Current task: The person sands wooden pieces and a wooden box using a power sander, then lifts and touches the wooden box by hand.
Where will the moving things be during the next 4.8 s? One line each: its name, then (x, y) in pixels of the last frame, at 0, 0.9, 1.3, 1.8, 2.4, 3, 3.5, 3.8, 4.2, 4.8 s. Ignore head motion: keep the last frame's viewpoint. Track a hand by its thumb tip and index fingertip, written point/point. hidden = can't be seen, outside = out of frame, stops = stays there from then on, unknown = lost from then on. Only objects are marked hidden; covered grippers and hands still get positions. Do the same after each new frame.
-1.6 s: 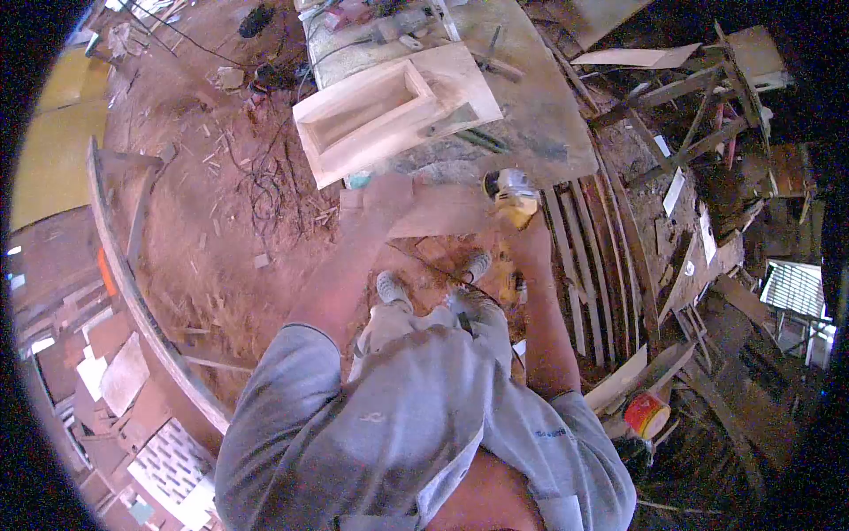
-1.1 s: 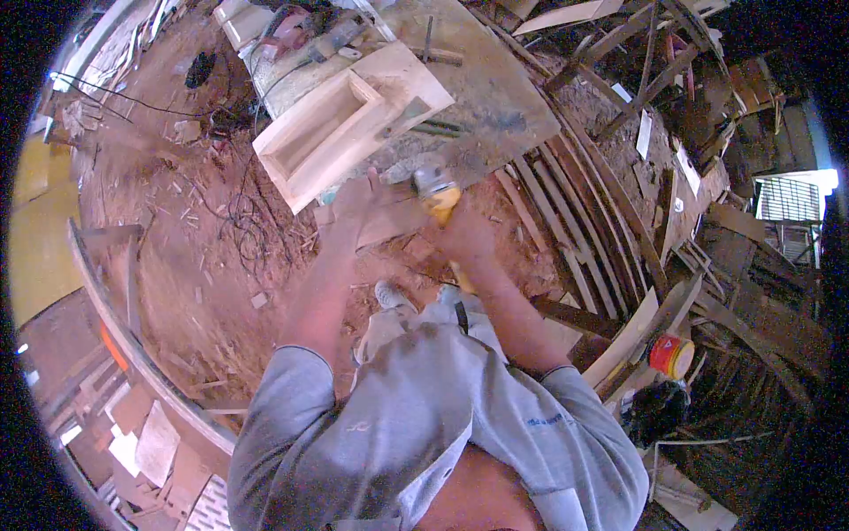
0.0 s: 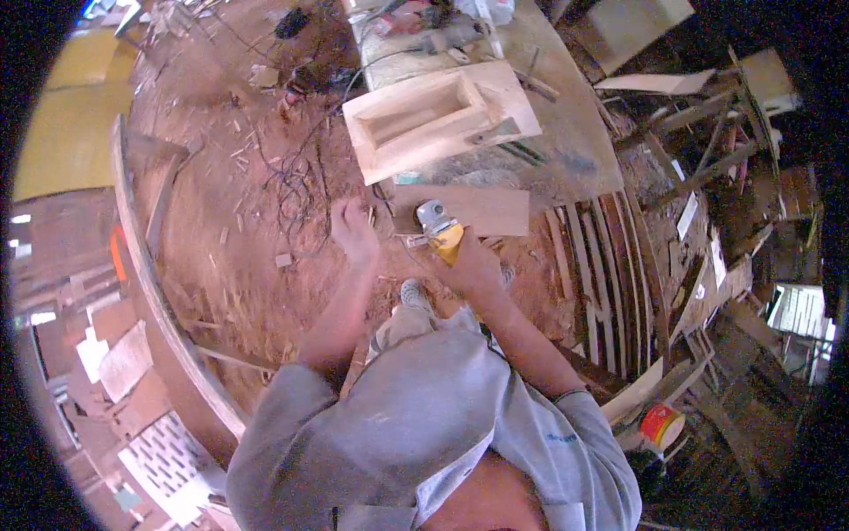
yellow angle grinder sander: (447, 239) (450, 204) (552, 217) (596, 250) (618, 252) (599, 258) (557, 258) (555, 253) (559, 271) (537, 212)
open rectangular wooden box frame: (463, 212) (456, 214) (465, 213) (486, 206) (490, 210) (484, 209) (488, 223) (478, 221) (474, 213) (458, 221)
left hand: (360, 205)/(361, 200) (449, 231)/(451, 221) (448, 228)/(449, 225) (500, 233)/(491, 198) (469, 198)/(479, 182) (482, 240)/(467, 229) (485, 217)/(461, 212) (484, 213)/(456, 206) (482, 207)/(454, 204) (410, 243)/(381, 219)
right hand: (433, 253)/(468, 236) (438, 223)/(467, 203) (538, 226)/(567, 222) (587, 256)/(600, 252) (613, 252)/(618, 245) (595, 256)/(599, 254) (557, 237)/(550, 244) (557, 217)/(545, 225) (559, 249)/(550, 246) (528, 225)/(552, 213)

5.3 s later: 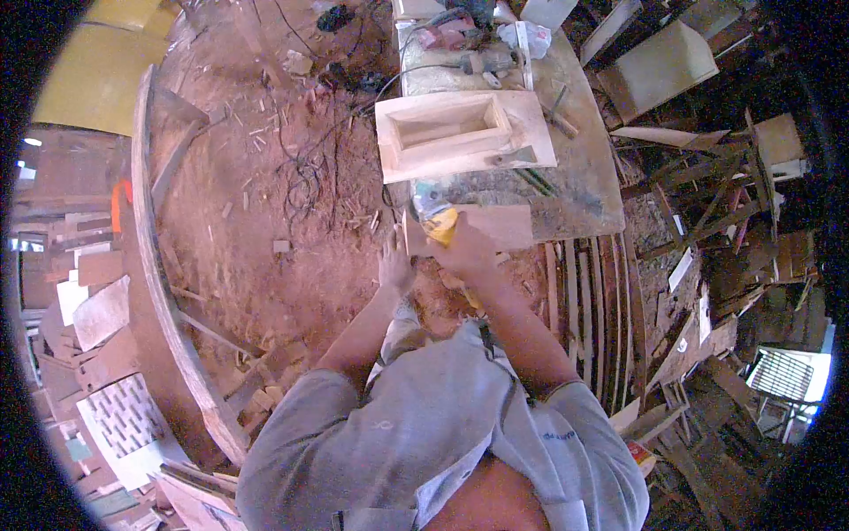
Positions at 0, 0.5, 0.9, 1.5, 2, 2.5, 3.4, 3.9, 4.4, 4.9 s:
yellow angle grinder sander: (442, 223) (431, 265) (538, 260) (577, 285) (597, 271) (577, 284) (531, 324) (534, 301) (540, 314) (570, 295)
open rectangular wooden box frame: (468, 228) (467, 229) (467, 229) (490, 226) (481, 221) (472, 230) (477, 234) (470, 236) (482, 219) (472, 220)
left hand: (416, 258)/(398, 227) (423, 258)/(396, 227) (417, 253)/(399, 222) (550, 308)/(544, 291) (467, 227)/(454, 224) (505, 220)/(470, 216) (526, 235)/(490, 223) (521, 236)/(494, 226) (534, 234)/(516, 221) (541, 318)/(558, 306)
right hand: (431, 242)/(466, 215) (424, 285)/(456, 261) (523, 268)/(551, 260) (583, 273)/(580, 276) (603, 258)/(604, 255) (576, 262)/(567, 264) (545, 294)/(536, 292) (554, 273)/(544, 271) (557, 294)/(545, 291) (587, 284)/(578, 280)

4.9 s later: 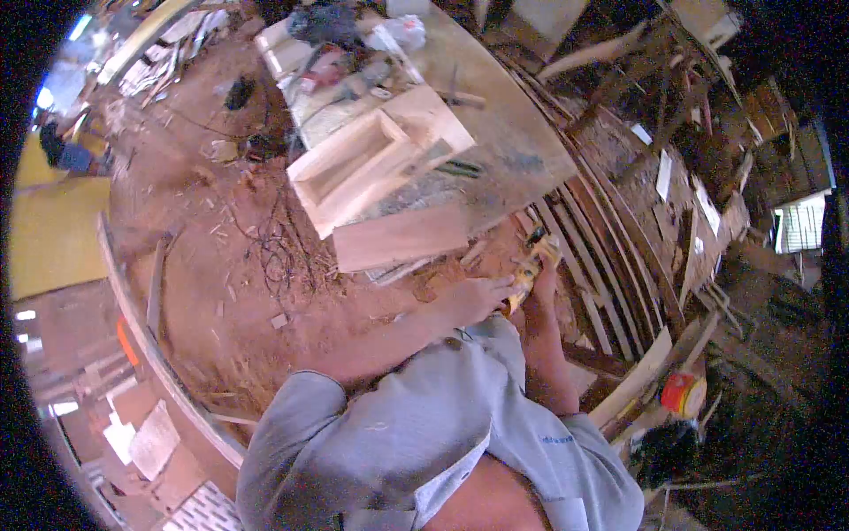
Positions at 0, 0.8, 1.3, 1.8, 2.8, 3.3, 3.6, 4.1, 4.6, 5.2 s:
yellow angle grinder sander: (531, 269) (508, 264) (509, 225) (507, 178) (500, 197) (500, 197) (500, 197) hidden hidden hidden
open rectangular wooden box frame: (401, 240) (401, 240) (399, 240) (399, 246) (322, 354) (256, 419) (257, 437) (266, 476) (198, 468) (172, 451)
left hand: (499, 309)/(513, 291) (478, 310)/(483, 309) (416, 269)/(411, 260) (391, 256)/(395, 250) (294, 392)/(311, 359) (264, 444)/(286, 437) (264, 473)/(281, 463) (273, 504)/(285, 489) (214, 496)/(209, 479) (182, 474)/(180, 458)
right hand: (544, 251)/(534, 250) (514, 264)/(496, 251) (496, 239)/(513, 221) (495, 200)/(516, 175) (308, 322)/(287, 312) (231, 421)/(217, 416) (219, 442)/(212, 437) (222, 416)/(218, 413) (165, 371)/(167, 366) (146, 355)/(150, 354)

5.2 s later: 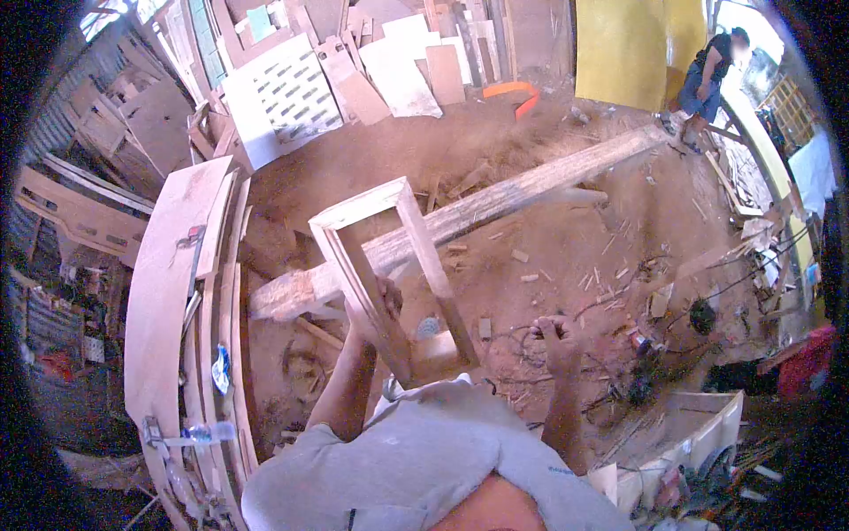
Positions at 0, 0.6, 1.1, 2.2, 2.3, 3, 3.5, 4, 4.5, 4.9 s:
open rectangular wooden box frame: (393, 281) (407, 144) (413, 137) (409, 165) (404, 164) (385, 155) (349, 122) (320, 121) (326, 116) (334, 105)
left hand: (353, 284)/(381, 291) (363, 157)/(394, 160) (368, 152)/(399, 148) (361, 178)/(389, 167) (354, 179)/(389, 166) (333, 163)/(365, 174) (303, 137)/(330, 143) (299, 139)/(314, 134) (299, 129)/(318, 131) (304, 120)/(324, 120)
right hand: (543, 318)/(540, 319) (432, 133)/(440, 101) (427, 110)/(446, 71) (420, 136)/(405, 104) (416, 138)/(399, 108) (456, 123)/(466, 118) (494, 160)/(494, 152) (486, 180)/(491, 178) (462, 184)/(470, 173) (431, 194)/(427, 167)

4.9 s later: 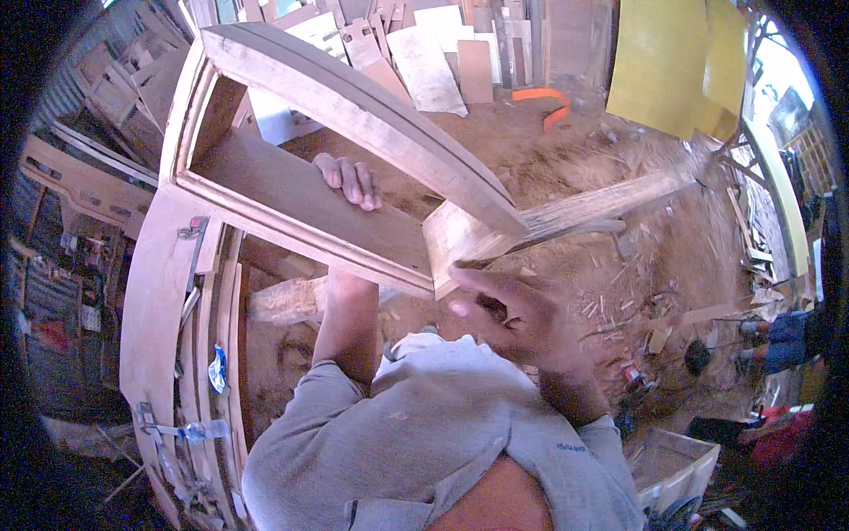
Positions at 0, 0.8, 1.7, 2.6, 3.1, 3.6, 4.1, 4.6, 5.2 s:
open rectangular wooden box frame: (345, 162) (355, 153) (361, 153) (355, 162) (356, 165) (365, 162) (391, 157) (419, 151) (422, 155)
left hand: (306, 181)/(332, 184) (322, 171)/(348, 175) (331, 173)/(357, 178) (328, 186)/(352, 191) (326, 191)/(350, 191) (328, 196)/(361, 191) (338, 188)/(372, 185) (351, 190)/(407, 158) (352, 194)/(405, 161)
right hand: (457, 311)/(456, 275) (434, 285)/(440, 257) (441, 287)/(445, 275) (396, 341)/(406, 247) (404, 342)/(416, 250) (400, 335)/(407, 242) (412, 338)/(414, 241) (357, 219)/(434, 85) (357, 225)/(441, 94)

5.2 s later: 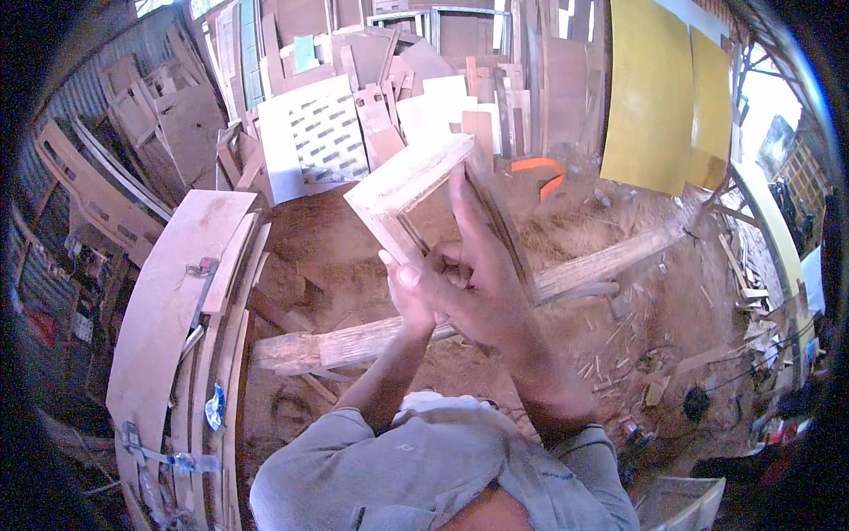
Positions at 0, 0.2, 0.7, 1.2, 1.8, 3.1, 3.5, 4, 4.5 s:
open rectangular wooden box frame: (439, 226) (439, 226) (435, 224) (430, 228) (415, 245) (479, 268) (502, 275) (521, 290) (544, 295)
left hand: (380, 255)/(423, 230) (381, 254)/(420, 229) (377, 252)/(429, 236) (374, 263)/(398, 242) (380, 263)/(407, 270) (429, 246)/(457, 252) (437, 249)/(470, 258) (468, 256)/(487, 278) (490, 260)/(480, 288)
right hand: (406, 276)/(464, 181) (412, 276)/(463, 175) (413, 314)/(430, 204) (430, 302)/(414, 236) (520, 270)/(520, 270) (583, 253)/(584, 263) (607, 285)/(620, 275) (574, 303)/(586, 277) (656, 287)/(634, 279)

